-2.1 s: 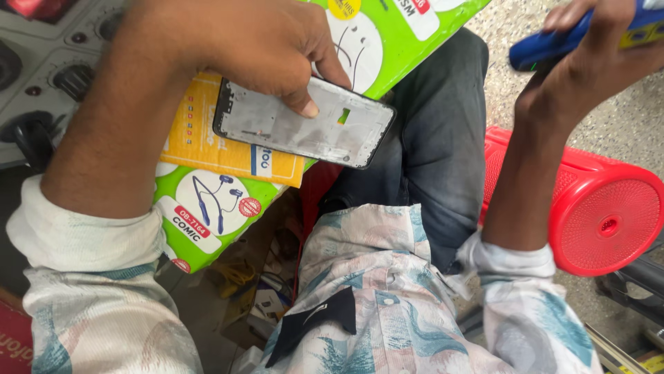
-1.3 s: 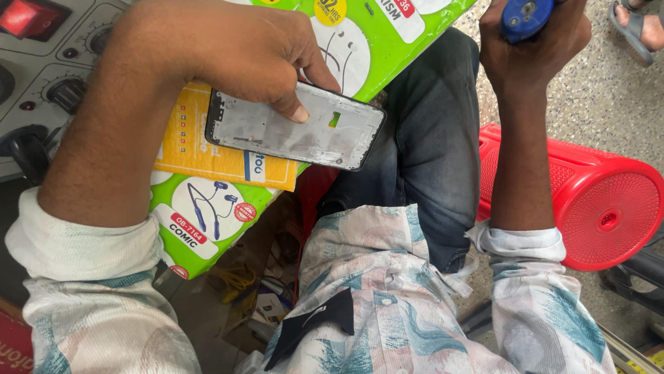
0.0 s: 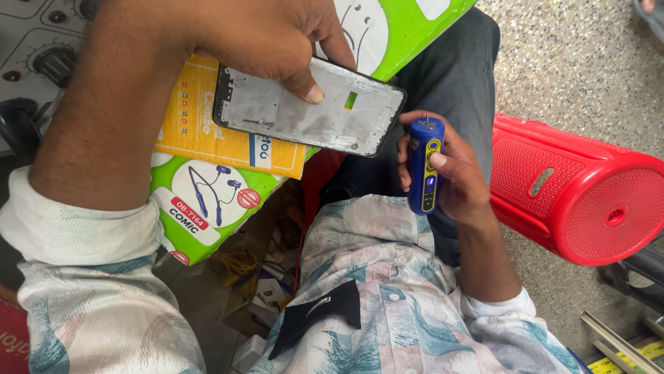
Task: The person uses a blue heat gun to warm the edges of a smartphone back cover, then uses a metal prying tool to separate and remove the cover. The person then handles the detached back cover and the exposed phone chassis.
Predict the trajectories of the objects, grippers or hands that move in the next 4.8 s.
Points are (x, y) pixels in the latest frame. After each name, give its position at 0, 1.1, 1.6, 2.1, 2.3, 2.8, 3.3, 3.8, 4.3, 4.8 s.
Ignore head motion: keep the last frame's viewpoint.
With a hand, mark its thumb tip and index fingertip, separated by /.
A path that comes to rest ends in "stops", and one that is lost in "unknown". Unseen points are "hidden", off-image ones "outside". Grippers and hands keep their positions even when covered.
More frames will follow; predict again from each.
smartphone chassis: (309, 106) hidden hidden (391, 62) (390, 64) (399, 67) (388, 75) (393, 80) (390, 62) (390, 62)
blue and yellow electric tool: (425, 166) (420, 177) (364, 181) (355, 174) (356, 175) (361, 176) (354, 178) (363, 180) (390, 150) (365, 162)
right hand: (437, 160)/(406, 119) (433, 168)/(402, 136) (371, 175)/(343, 146) (358, 158)/(337, 146) (358, 156)/(335, 142) (363, 155)/(343, 143) (357, 160)/(340, 146) (367, 164)/(345, 152) (395, 129)/(372, 120) (368, 155)/(344, 132)

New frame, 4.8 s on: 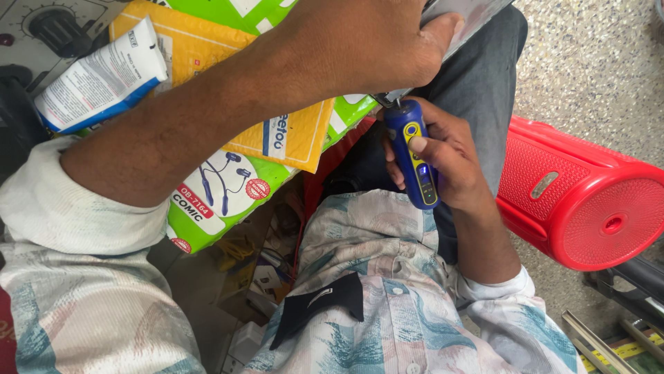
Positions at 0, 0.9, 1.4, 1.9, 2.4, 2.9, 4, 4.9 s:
smartphone chassis: (464, 29) (461, 31) (464, 27) (468, 25) (467, 16) (523, 21) outside (516, 42)
blue and yellow electric tool: (413, 154) (410, 156) (427, 147) (433, 146) (445, 128) (509, 130) outside (625, 83)
right hand: (420, 145)/(388, 117) (411, 153)/(388, 123) (432, 140)/(405, 110) (437, 136)/(406, 111) (454, 105)/(429, 87) (507, 107)/(530, 76) (624, 83)/(638, 53) (597, 68)/(600, 66)

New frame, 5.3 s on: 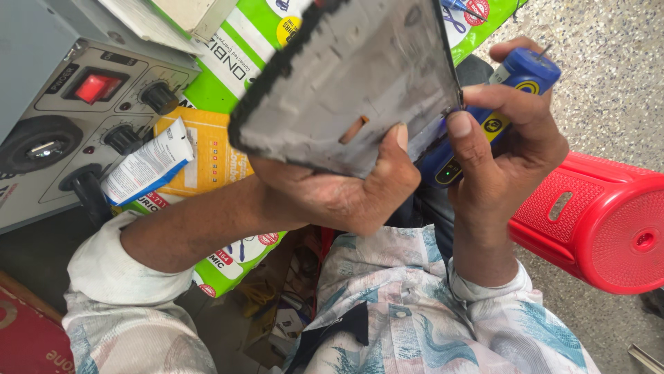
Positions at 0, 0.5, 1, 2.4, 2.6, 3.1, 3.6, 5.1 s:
smartphone chassis: (358, 93) (356, 85) (347, 81) (387, 156) (383, 153) (381, 152) (384, 119) (377, 87)
blue and yellow electric tool: (492, 119) (505, 123) (490, 128) (546, 130) (532, 130) (516, 136) (502, 138) (471, 124)
left hand: (392, 127)/(393, 126) (392, 128)/(369, 117) (391, 121)/(374, 103) (404, 154)/(416, 114) (402, 144)/(417, 110) (401, 147)/(415, 110) (417, 124)/(413, 92) (401, 142)/(415, 108)
right hand: (453, 121)/(470, 105) (457, 126)/(471, 112) (463, 135)/(474, 112) (488, 187)/(497, 144) (490, 184)/(492, 140) (486, 164)/(493, 128) (517, 129)/(493, 120) (433, 121)/(446, 109)

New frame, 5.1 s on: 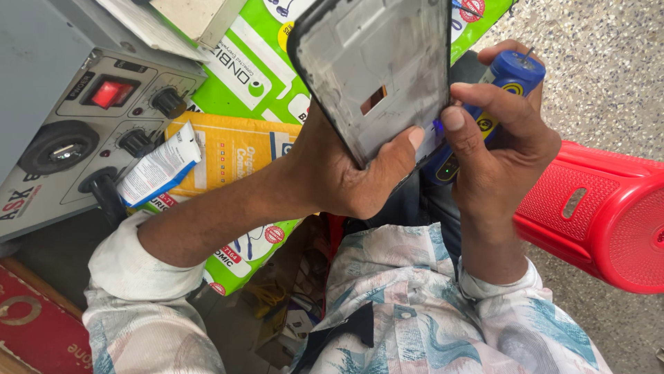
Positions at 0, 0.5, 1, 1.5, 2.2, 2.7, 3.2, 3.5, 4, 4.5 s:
smartphone chassis: (382, 78) (370, 80) (364, 87) (353, 93) (353, 95) (358, 103) (364, 103) (352, 96) (348, 92) (343, 90)
blue and yellow electric tool: (486, 116) (467, 126) (480, 124) (471, 119) (486, 119) (526, 122) (524, 128) (495, 118) (481, 114) (471, 109)
left hand: (409, 137)/(423, 100) (398, 137)/(410, 104) (399, 144)/(415, 102) (399, 152)/(415, 100) (398, 147)/(415, 98) (433, 168)/(452, 98) (432, 195)/(456, 125) (424, 167)/(438, 103) (424, 161)/(439, 112) (414, 150)/(428, 101)
right hand: (444, 114)/(458, 101) (428, 120)/(442, 101) (440, 128)/(455, 112) (436, 131)/(447, 115) (436, 131)/(447, 119) (469, 149)/(482, 129) (473, 153)/(482, 136) (457, 137)/(462, 124) (451, 125)/(450, 116) (444, 121)/(440, 112)

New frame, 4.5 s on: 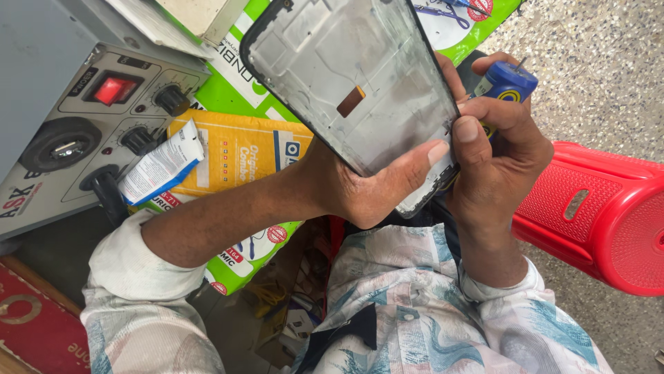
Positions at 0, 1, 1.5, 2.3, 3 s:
smartphone chassis: (358, 90) (394, 176) (390, 173) (361, 79) (357, 67)
blue and yellow electric tool: (493, 112) (570, 135) (568, 135) (476, 139) (459, 140)
left hand: (431, 154)/(450, 103) (454, 178)/(484, 149) (453, 180)/(480, 143) (427, 148)/(442, 72) (415, 136)/(433, 71)
right hand: (464, 124)/(458, 114) (478, 140)/(511, 143) (472, 143)/(511, 148) (454, 134)/(451, 135) (442, 131)/(441, 130)

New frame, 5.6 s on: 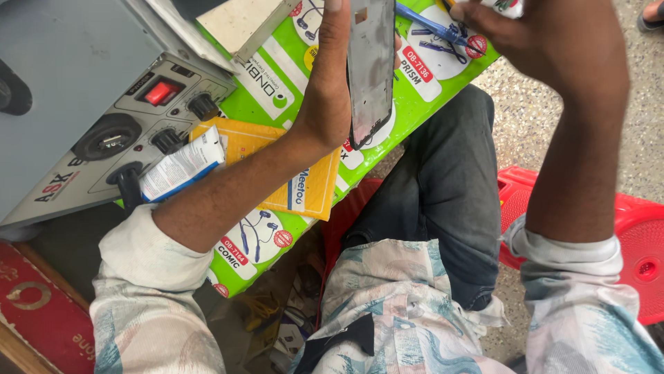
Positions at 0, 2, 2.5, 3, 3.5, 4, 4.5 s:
smartphone chassis: (371, 62) (383, 75) (386, 91) (384, 90) (394, 91) (376, 127) (310, 164)
metal tweezers: hidden hidden hidden hidden (551, 177) (514, 190) (430, 182)
left hand: (329, 19)/(392, 24) (356, 30)/(386, 2) (392, 68)/(401, 30) (387, 52)/(402, 51) (390, 56)/(415, 71) (386, 109)/(419, 77) (398, 112)/(419, 85)

